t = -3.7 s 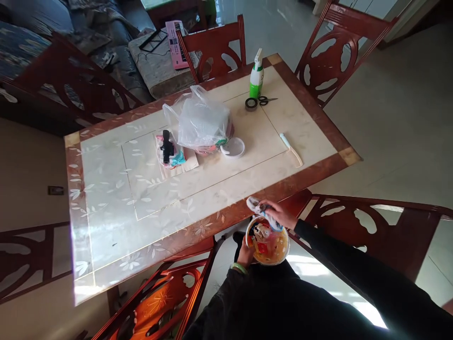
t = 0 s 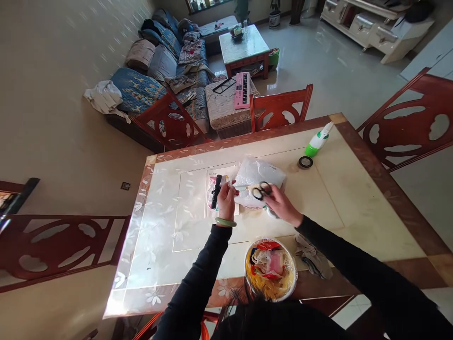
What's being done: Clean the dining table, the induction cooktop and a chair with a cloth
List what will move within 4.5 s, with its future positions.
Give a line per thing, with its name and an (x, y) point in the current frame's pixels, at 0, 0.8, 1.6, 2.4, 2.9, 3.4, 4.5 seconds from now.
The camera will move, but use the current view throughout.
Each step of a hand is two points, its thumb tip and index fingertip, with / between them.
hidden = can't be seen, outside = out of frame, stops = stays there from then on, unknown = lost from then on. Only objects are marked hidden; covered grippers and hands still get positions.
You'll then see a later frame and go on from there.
orange patterned bowl of scraps: (270, 269) (270, 269) (270, 269) (270, 269) (270, 269) (258, 248) (246, 238)
grey cleaning cloth: (313, 257) (313, 257) (313, 257) (306, 253) (294, 246) (282, 264) (279, 242)
cream comb with pale handle: (248, 189) (261, 190) stops
black-handled scissors: (303, 181) (246, 177) stops
round black and silver lid: (305, 162) (305, 162) (309, 176) (254, 245) (240, 260) (234, 252) (223, 238)
left hand: (235, 186)/(236, 183) (245, 181)/(237, 171) (243, 225)/(231, 215) (248, 237)/(253, 229) (235, 249)/(242, 246) (230, 241)/(236, 241) (221, 232)/(227, 232)

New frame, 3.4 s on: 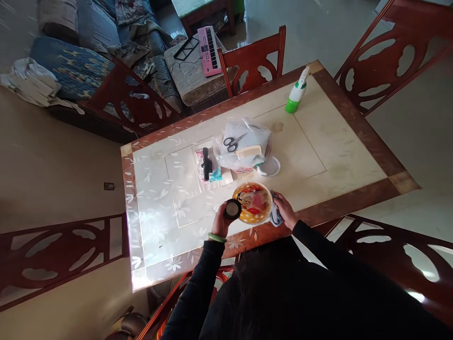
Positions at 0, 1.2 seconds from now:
orange patterned bowl of scraps: (253, 202) (241, 197)
grey cleaning cloth: (276, 212) (272, 199)
round black and silver lid: (232, 210) (219, 203)
left hand: (226, 201)/(232, 201) (216, 196)/(222, 196)
right hand: (273, 197)/(270, 194) (282, 213)/(276, 200)

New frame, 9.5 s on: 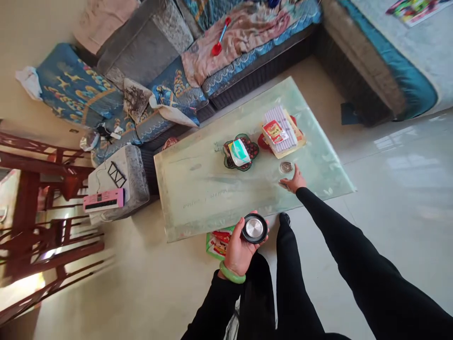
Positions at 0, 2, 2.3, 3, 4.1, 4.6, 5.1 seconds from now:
round black and silver lid: (254, 229) outside outside outside outside outside outside
clear glass jar: (286, 169) outside outside hidden outside outside outside
left hand: (244, 218)/(256, 212) outside outside outside outside outside outside
right hand: (281, 181)/(296, 165) outside outside unknown

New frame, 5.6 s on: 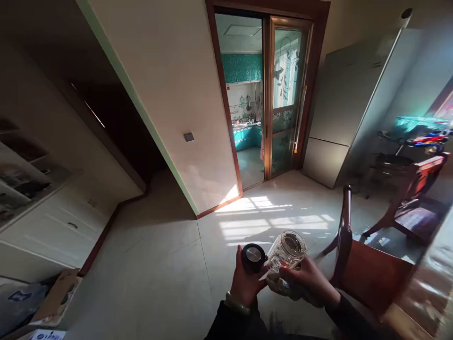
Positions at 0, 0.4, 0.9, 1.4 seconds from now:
grey cleaning cloth: (294, 288) (266, 186) (264, 149) (255, 134)
round black and silver lid: (253, 256) (252, 178) (254, 150) (248, 136)
clear glass jar: (286, 255) (269, 175) (265, 144) (255, 132)
left hand: (243, 244)/(260, 251) (246, 173)/(257, 177) (250, 147)/(257, 149) (245, 135)/(250, 135)
right hand: (279, 266)/(277, 254) (263, 178)/(266, 180) (261, 145)/(262, 148) (252, 132)/(254, 134)

